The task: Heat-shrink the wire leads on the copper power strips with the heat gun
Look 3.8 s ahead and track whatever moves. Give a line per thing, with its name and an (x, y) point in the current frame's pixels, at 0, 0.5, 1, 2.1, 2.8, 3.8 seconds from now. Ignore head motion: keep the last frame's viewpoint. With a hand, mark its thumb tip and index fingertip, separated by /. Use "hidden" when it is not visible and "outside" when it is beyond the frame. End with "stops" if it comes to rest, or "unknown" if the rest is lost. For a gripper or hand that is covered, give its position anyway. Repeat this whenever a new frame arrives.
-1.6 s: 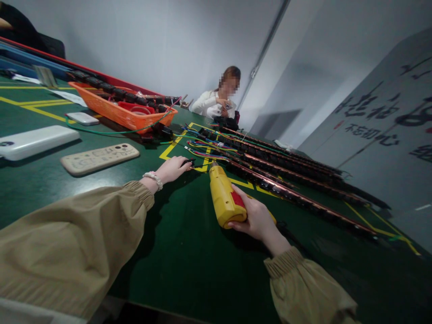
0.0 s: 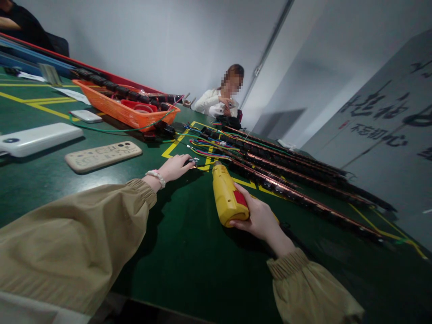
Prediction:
yellow heat gun: (228, 195) (227, 198) (217, 206) (228, 194) (217, 206) (230, 195)
right hand: (228, 220)/(235, 183) (227, 223)/(235, 183) (219, 244)/(224, 190) (228, 219)/(236, 182) (220, 243)/(224, 189) (228, 221)/(236, 182)

